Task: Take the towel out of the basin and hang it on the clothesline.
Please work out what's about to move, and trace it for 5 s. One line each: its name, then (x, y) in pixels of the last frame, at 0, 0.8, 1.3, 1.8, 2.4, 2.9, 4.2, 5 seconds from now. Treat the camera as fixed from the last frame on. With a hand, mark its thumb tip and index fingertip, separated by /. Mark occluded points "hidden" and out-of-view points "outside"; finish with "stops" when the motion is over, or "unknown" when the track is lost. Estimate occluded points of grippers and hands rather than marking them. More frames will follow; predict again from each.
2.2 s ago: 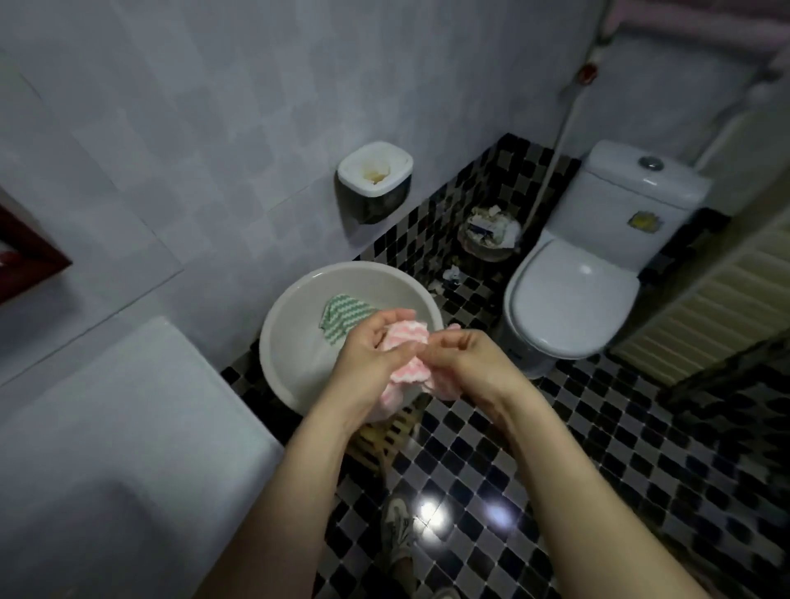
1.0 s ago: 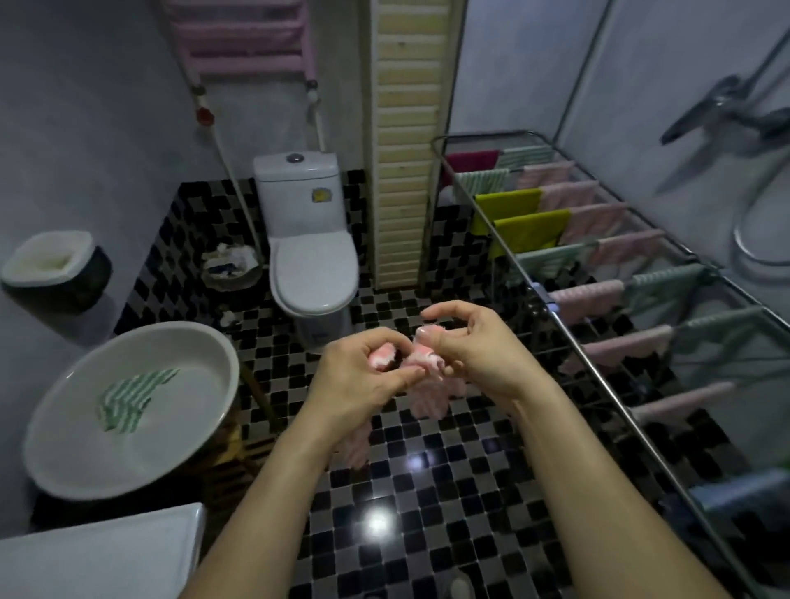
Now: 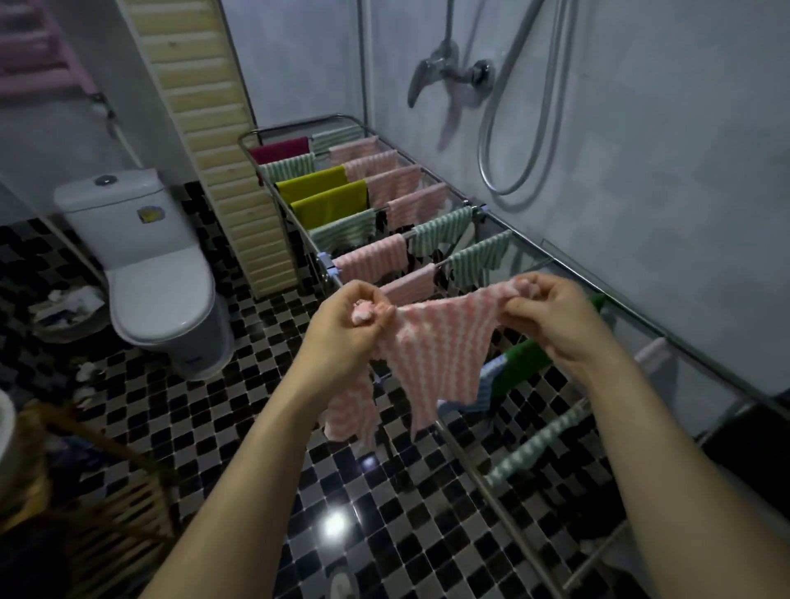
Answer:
pink and white striped towel: (442, 343) (529, 289) (514, 291) stops
pink and white striped towel: (351, 408) (467, 303) (465, 301) (471, 298) (476, 275) (482, 252) (714, 528) (653, 572)
left hand: (396, 309)/(392, 312) (494, 274)/(485, 287) (481, 278)/(475, 279) (481, 275)/(481, 286) (498, 279)/(485, 286) (489, 236)/(496, 238) (648, 428)/(646, 425) (597, 566)/(581, 551)
right hand: (501, 309)/(499, 294) (575, 257)/(564, 259) (546, 252)/(548, 256) (544, 254)/(542, 260) (537, 259)/(536, 258) (485, 258)/(473, 267) (714, 503)/(671, 472) (664, 490)/(671, 528)

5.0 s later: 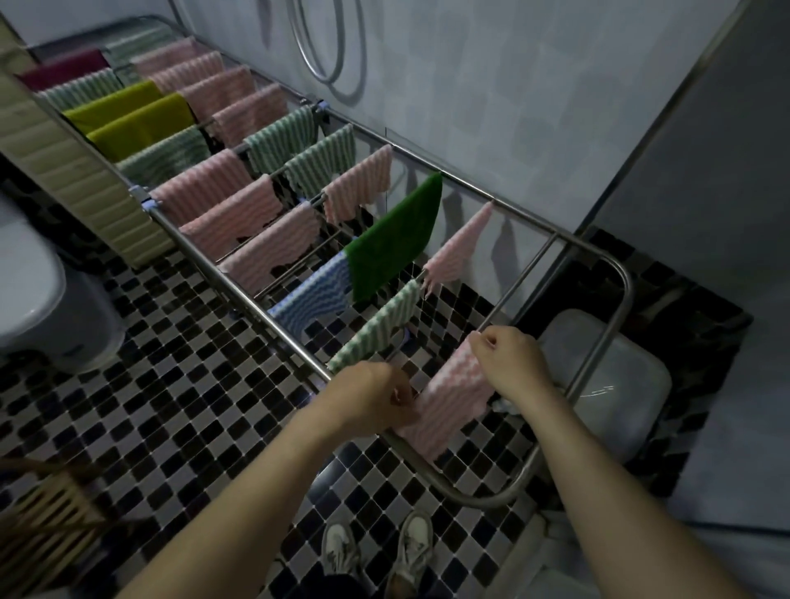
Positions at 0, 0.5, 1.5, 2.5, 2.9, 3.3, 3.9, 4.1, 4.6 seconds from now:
pink and white striped towel: (449, 395) (460, 374) (456, 369) (445, 380) (419, 390) stops
left hand: (419, 408)/(409, 401) (427, 418)/(427, 412) (421, 402)/(411, 404) (415, 410)/(412, 407) (328, 401)/(337, 406) outside/(9, 464) outside outside outside
right hand: (478, 331)/(483, 359) (492, 327)/(489, 333) (493, 323)/(491, 327) (478, 345)/(471, 315) (377, 335)/(365, 330) (65, 367)/(41, 389) outside outside outside

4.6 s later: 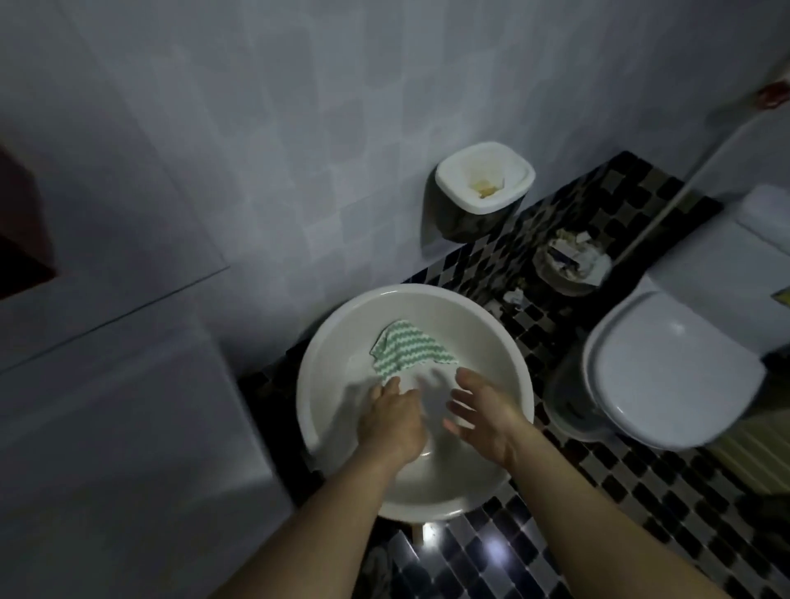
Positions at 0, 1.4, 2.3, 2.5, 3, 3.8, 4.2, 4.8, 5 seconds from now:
green and white striped towel: (407, 348) (472, 425) hidden hidden hidden hidden hidden hidden hidden
left hand: (415, 413)/(415, 385) (484, 402)/(488, 417) outside unknown
right hand: (455, 375)/(448, 373) (535, 388)/(521, 396) unknown

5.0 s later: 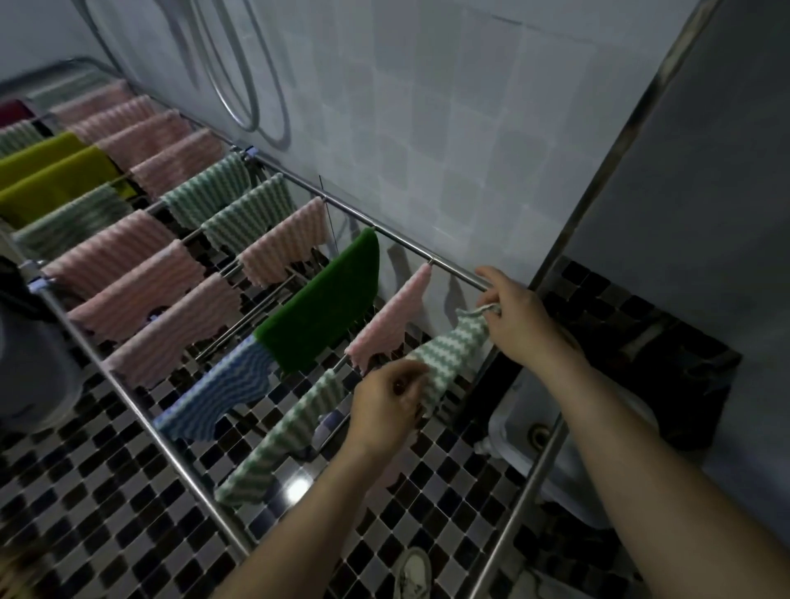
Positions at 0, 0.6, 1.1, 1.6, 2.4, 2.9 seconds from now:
green and white striped towel: (449, 353) (461, 353) (461, 357) (466, 360) (436, 397) (436, 397)
left hand: (423, 378)/(432, 361) (429, 382)/(425, 369) (416, 378)/(421, 373) (418, 390)/(422, 386) (401, 448)/(383, 448) (330, 548)/(355, 489)
right hand: (488, 309)/(476, 269) (501, 307)/(505, 309) (499, 309)/(498, 298) (498, 299)/(495, 324) (433, 348)/(430, 337) (411, 398)/(408, 395)

